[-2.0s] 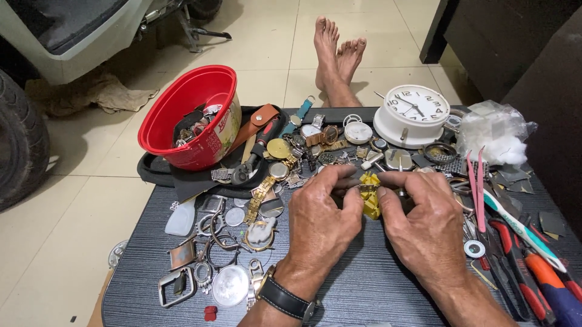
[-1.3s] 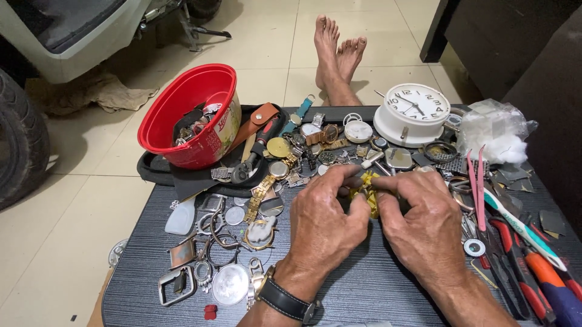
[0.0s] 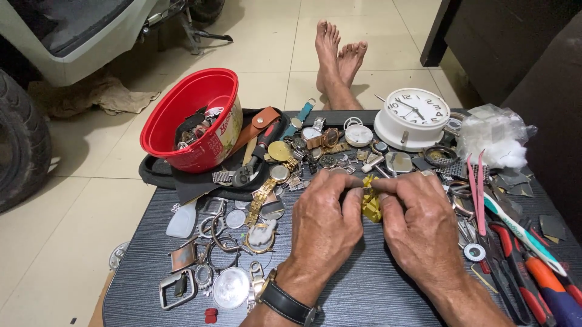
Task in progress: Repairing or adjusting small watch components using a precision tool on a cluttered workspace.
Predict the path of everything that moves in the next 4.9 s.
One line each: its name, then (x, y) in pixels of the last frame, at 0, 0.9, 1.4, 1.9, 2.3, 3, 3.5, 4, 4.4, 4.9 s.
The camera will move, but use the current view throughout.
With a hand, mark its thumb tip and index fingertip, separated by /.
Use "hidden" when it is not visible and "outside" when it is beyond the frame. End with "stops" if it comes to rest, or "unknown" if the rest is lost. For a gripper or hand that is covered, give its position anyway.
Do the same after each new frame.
small watchmaker's hammer: (381, 170) (381, 170) (381, 170) (381, 170) (389, 180) (403, 163) stops
left hand: (356, 191)/(357, 190) (352, 196)/(358, 191) (379, 195)/(369, 184) (339, 178)/(340, 158) (360, 182)/(337, 159) (350, 179)/(353, 187) stops
right hand: (387, 198)/(376, 189) (385, 199)/(376, 189) (386, 198)/(410, 148) (412, 201)/(415, 191) (409, 195)/(418, 204) (408, 187)/(403, 191) stops

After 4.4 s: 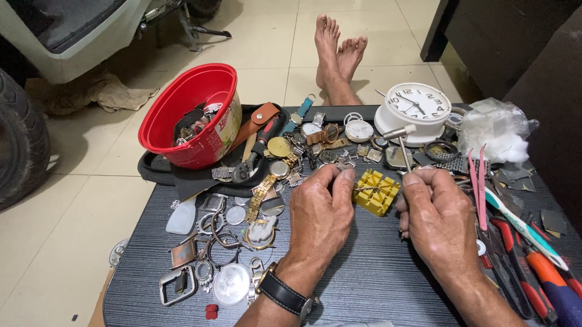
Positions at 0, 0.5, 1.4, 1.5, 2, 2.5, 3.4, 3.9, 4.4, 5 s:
small watchmaker's hammer: (406, 156) (405, 156) (393, 169) (395, 170) (408, 163) (407, 168) (392, 159) (392, 160) stops
thin metal pin punch: (345, 165) (345, 165) (365, 173) (365, 173) (367, 172) (368, 173) hidden hidden (335, 165) hidden
left hand: (350, 175)/(352, 185) (350, 175)/(353, 184) (364, 183)/(365, 177) (365, 184)/(366, 177) (365, 186)/(367, 176) (364, 188)/(367, 178) (348, 196)/(358, 172) (362, 186)/(363, 186) (344, 177)/(337, 158) (349, 187)/(351, 184)
right hand: (409, 181)/(404, 184) (410, 181)/(404, 184) (406, 200)/(407, 189) (409, 202)/(410, 192) (429, 195)/(432, 178) (428, 201)/(426, 183) (389, 181)/(392, 179) (377, 188)/(386, 182) stops

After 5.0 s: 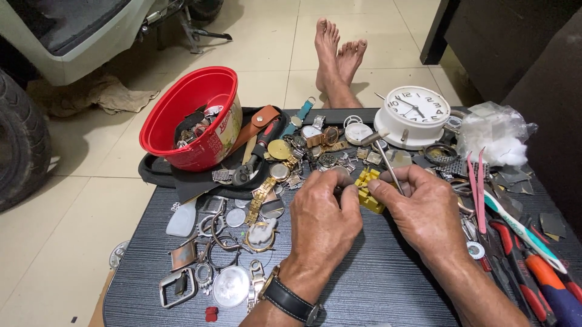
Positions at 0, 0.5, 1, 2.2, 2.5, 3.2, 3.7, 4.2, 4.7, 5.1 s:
small watchmaker's hammer: (387, 165) (388, 166) (389, 166) (388, 165) (388, 165) (387, 163) (407, 163) (411, 159) (394, 174) (398, 169)
thin metal pin punch: hidden hidden hidden (344, 166) (344, 166) (359, 165) (368, 169) stops
left hand: (349, 189)/(351, 187) (345, 187)/(344, 181) (341, 182)/(342, 175) (345, 173)/(348, 169) (346, 172)/(348, 169) (355, 170)/(359, 166) (366, 178)/(365, 172) (365, 180)/(367, 172) stops
right hand: (374, 188)/(383, 187) (375, 189)/(385, 187) (376, 189)/(385, 186) (376, 188)/(386, 182) (375, 188)/(386, 182) (380, 180)/(384, 182) (428, 189)/(427, 188) (430, 185)/(430, 185) (414, 195)/(412, 198) (416, 194)/(411, 194)

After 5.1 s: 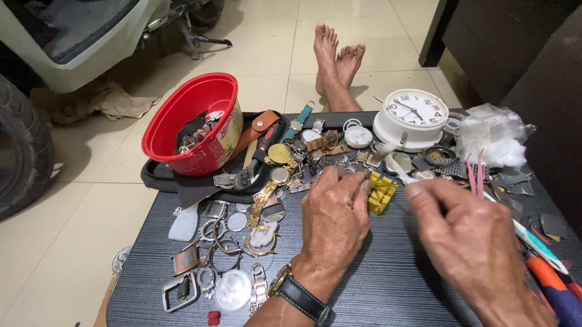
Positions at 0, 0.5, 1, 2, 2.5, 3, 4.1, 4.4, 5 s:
yellow slotted watch band holder: (380, 193) (372, 192) (369, 193) (366, 191) (368, 195) (370, 189) stops
small watchmaker's hammer: (399, 171) (387, 167) (381, 166) (376, 168) (383, 164) (383, 164) (380, 165) (380, 164) (388, 161)
thin metal pin punch: (368, 174) (354, 166) (332, 166) (321, 164) (330, 160) hidden hidden hidden hidden
left hand: (365, 186)/(366, 176) (354, 173)/(353, 173) (338, 177)/(328, 156) (348, 191)/(345, 178) (345, 177)/(353, 176) (354, 182)/(363, 177) (354, 184)/(357, 169) (354, 182)/(357, 171) (358, 183)/(362, 170)
right hand: (417, 196)/(412, 196) (388, 189)/(393, 186) (374, 189)/(373, 180) (366, 195)/(365, 181) (374, 190)/(366, 177) (371, 190)/(373, 187) (373, 192)/(375, 197) (371, 196)/(372, 197) (377, 185)/(370, 180)

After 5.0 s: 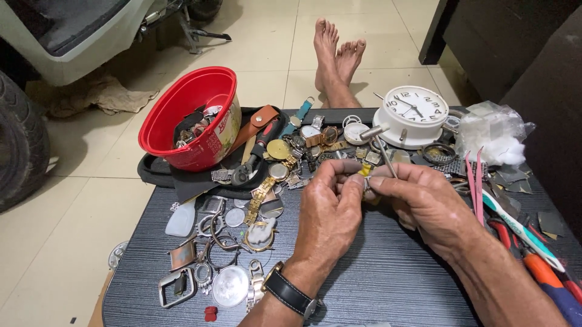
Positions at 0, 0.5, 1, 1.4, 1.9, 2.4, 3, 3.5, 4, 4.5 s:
small watchmaker's hammer: (387, 159) (383, 159) (386, 158) (387, 157) (386, 156) (386, 158) (386, 159) (388, 162) (394, 164) (394, 171)
left hand: (356, 180)/(360, 168) (357, 183)/(357, 167) (361, 186)/(358, 170) (365, 189)/(363, 175) (365, 183)/(367, 184) (365, 184)/(364, 188) (373, 188)/(376, 175) (361, 185)/(360, 185) stops
right hand: (376, 182)/(369, 178) (378, 182)/(372, 171) (378, 177)/(371, 172) (381, 181)/(380, 188) (381, 181)/(376, 191) (380, 183)/(373, 190) (386, 176)/(380, 188) (380, 186)/(372, 182) (377, 186)/(377, 178) (403, 187)/(392, 183)

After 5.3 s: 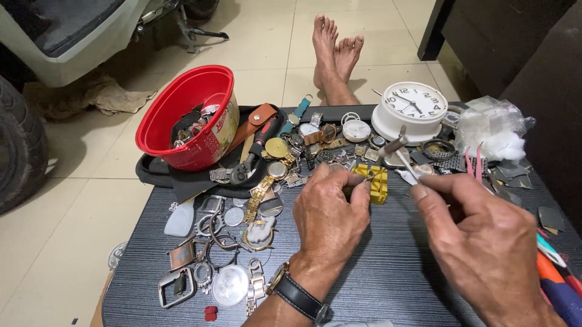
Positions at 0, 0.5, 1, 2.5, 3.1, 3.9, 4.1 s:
small watchmaker's hammer: (406, 164) (392, 180) (391, 156) (381, 167) (384, 165) (388, 164) (388, 162)
left hand: (362, 185)/(359, 187) (362, 185)/(359, 190) (362, 183)/(362, 182) (359, 178)/(357, 179) (355, 177)/(356, 172) (346, 172)/(354, 171) (347, 174)/(354, 173)
right hand: (424, 197)/(428, 183) (409, 208)/(409, 202) (392, 172)/(386, 183) (371, 189)/(359, 168) (368, 182)/(366, 177) (371, 180)/(370, 166) (377, 181)/(371, 167)

